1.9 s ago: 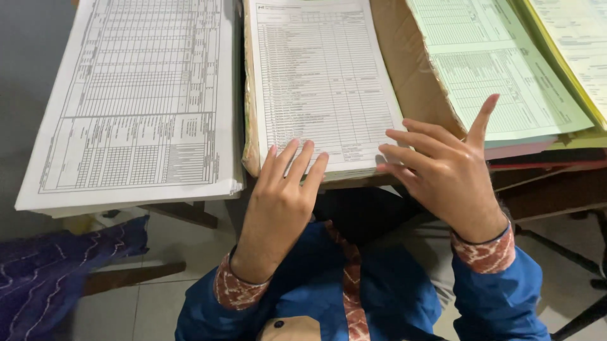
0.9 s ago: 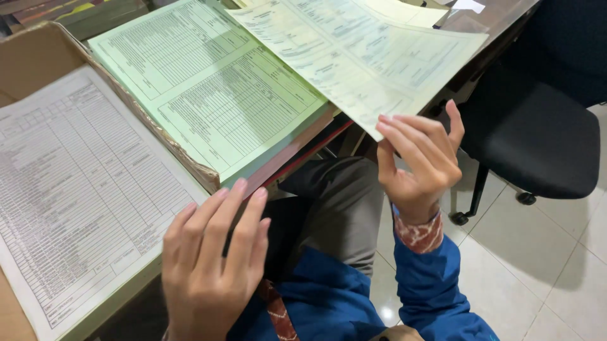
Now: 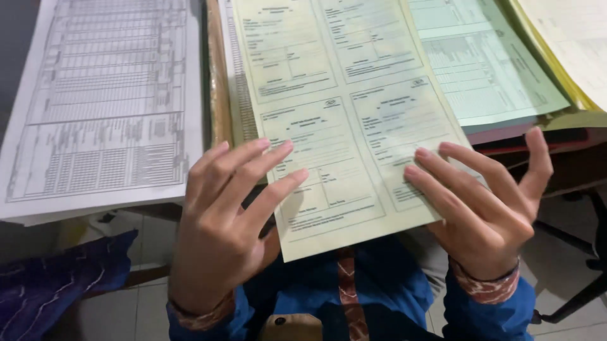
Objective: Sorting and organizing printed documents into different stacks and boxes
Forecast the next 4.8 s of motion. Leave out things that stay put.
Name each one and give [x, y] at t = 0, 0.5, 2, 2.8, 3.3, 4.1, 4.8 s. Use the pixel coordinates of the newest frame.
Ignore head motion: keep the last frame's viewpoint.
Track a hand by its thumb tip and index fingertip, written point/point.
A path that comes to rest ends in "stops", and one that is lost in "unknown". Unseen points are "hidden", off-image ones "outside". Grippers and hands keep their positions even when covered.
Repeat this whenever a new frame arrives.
yellow four-panel form: [346, 95] [297, 93] [330, 69] hidden hidden hidden hidden
green form with two tables: [479, 43] [479, 43] [526, 76] [302, 83] [294, 71] [294, 71] hidden
white form with dense grid: [109, 85] [109, 85] [109, 85] [109, 85] [109, 85] [130, 100] [200, 113]
left hand: [305, 199]/[303, 176] [320, 200]/[313, 166] [416, 150]/[441, 128] [308, 195]/[311, 172] [278, 186]/[237, 104] [162, 209]/[105, 143] [176, 215]/[174, 212]
right hand: [412, 168]/[406, 170] [365, 166]/[347, 148] [536, 162]/[534, 148] [353, 155]/[340, 151] [362, 166]/[379, 91] [348, 160]/[366, 100] [287, 228]/[282, 176]

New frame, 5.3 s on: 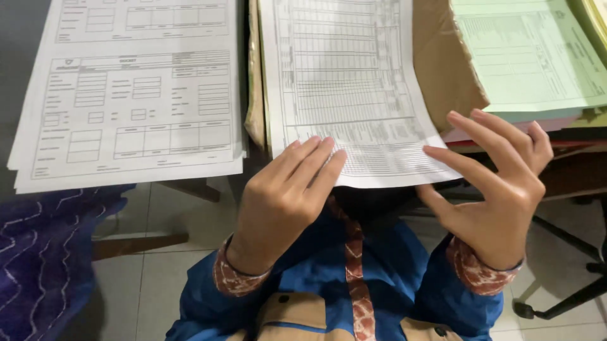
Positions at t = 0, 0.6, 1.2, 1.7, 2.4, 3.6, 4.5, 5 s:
white form with dense grid: [346, 76] [344, 52] [359, 51] [359, 51] [359, 51] hidden hidden hidden
yellow form with star emblem: outside outside outside outside outside [330, 54] [313, 37] [313, 37]
left hand: [325, 158]/[340, 153] [341, 175]/[342, 137] [331, 162]/[338, 124] [371, 185]/[377, 164] [509, 175]/[552, 160] [331, 176]/[341, 156] [332, 163]/[338, 150] [350, 170]/[359, 152]
right hand: [413, 177]/[424, 153] [388, 167]/[402, 150] [520, 139]/[512, 140] outside [578, 216]/[572, 218] [403, 135]/[393, 139] [461, 112]/[454, 91] [524, 134]/[530, 131]

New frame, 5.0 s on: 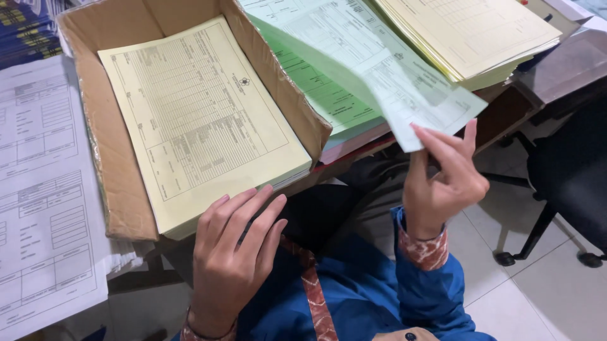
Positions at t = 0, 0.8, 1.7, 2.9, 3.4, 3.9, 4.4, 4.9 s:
green form with two tables: [370, 62] [241, 124] [217, 125] [211, 107] stops
white docket form: [38, 185] [38, 185] [38, 185] [38, 185] [70, 175] [29, 181] [77, 194] [222, 127]
left hand: [283, 215]/[284, 197] [246, 226]/[244, 218] [251, 225]/[245, 205] [229, 216]/[186, 161] [118, 279]/[117, 241] [75, 280]/[33, 257] [114, 272]/[87, 263] [236, 237]/[244, 228]
right hand: [415, 136]/[417, 133] [317, 195]/[297, 195] [310, 200]/[299, 173] [310, 168]/[314, 116] [326, 152]/[332, 100] [304, 145]/[310, 95] [265, 185]/[268, 150] [310, 218]/[305, 179]

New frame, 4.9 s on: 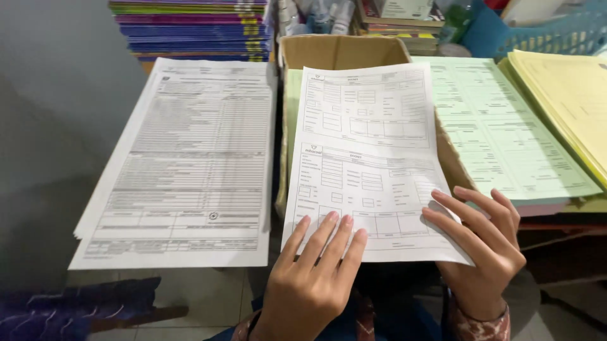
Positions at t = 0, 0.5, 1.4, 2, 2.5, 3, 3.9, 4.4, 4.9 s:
white docket form: [368, 152] [347, 142] [322, 137] [322, 137] [322, 137] [322, 137] hidden hidden hidden
yellow form with ruled table: [574, 109] [574, 109] [574, 109] [593, 140] [560, 173] [427, 159] [362, 127] [384, 133] [384, 133]
left hand: [354, 240]/[361, 236] [352, 231]/[350, 200] [412, 241]/[420, 240] [467, 250]/[474, 249] [520, 224]/[536, 227] [398, 224]/[403, 219] [338, 208]/[355, 189] [352, 209]/[361, 187] [346, 220]/[348, 194]
right hand: [428, 249]/[424, 216] [407, 226]/[406, 224] [582, 209]/[588, 171] [604, 223]/[579, 206] [548, 271]/[552, 268] [546, 248]/[515, 243] [411, 200]/[412, 194] [483, 212]/[468, 208] [487, 209]/[480, 198]

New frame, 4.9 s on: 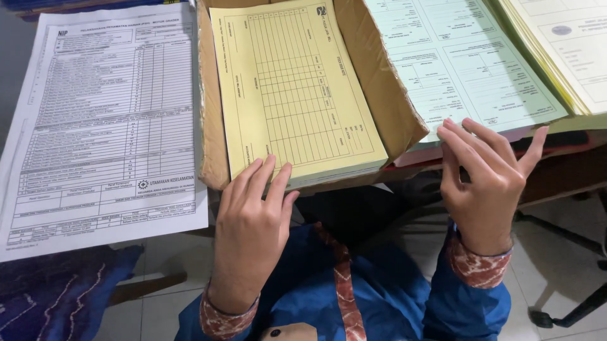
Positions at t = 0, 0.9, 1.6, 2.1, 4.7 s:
green four-panel form: [451, 52] [471, 90] [391, 138] [360, 146] [379, 184]
left hand: [294, 193]/[287, 165] [406, 161]/[442, 165] [372, 204]/[368, 204] [287, 215]/[298, 217] [295, 180]/[315, 163]
right hand: [445, 143]/[434, 134] [427, 180]/[438, 189] [450, 185]/[446, 190] [453, 129]/[481, 106] [482, 299]/[470, 280]

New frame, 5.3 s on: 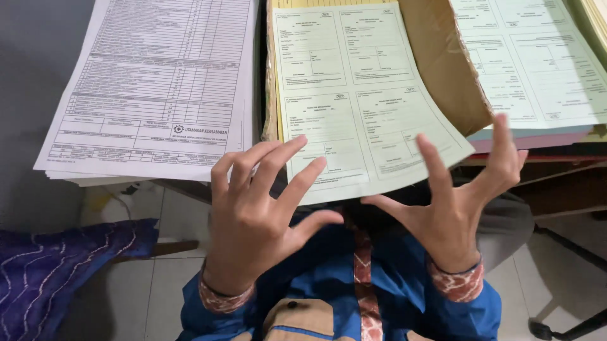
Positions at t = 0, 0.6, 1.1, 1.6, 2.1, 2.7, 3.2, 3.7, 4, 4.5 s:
green four-panel form: [353, 95] [342, 66] [342, 66] [342, 66] hidden hidden hidden hidden hidden hidden
white checklist form: [156, 71] [156, 71] [156, 71] [129, 101] [255, 95] [285, 83] [271, 69] [273, 78] stops
left hand: [341, 214]/[317, 161] [307, 168]/[285, 127] [297, 190]/[242, 122] [159, 163]/[148, 158] [333, 178]/[334, 188] [306, 205]/[314, 151] [310, 185]/[300, 139] [283, 178]/[282, 151] [265, 183]/[264, 156] [265, 181]/[258, 150]
right hand: [360, 200]/[418, 136] [408, 150]/[457, 122] [407, 152]/[484, 108] [464, 149]/[487, 146] [375, 178]/[424, 143] [406, 171]/[390, 170] [369, 163]/[383, 147] outside outside outside

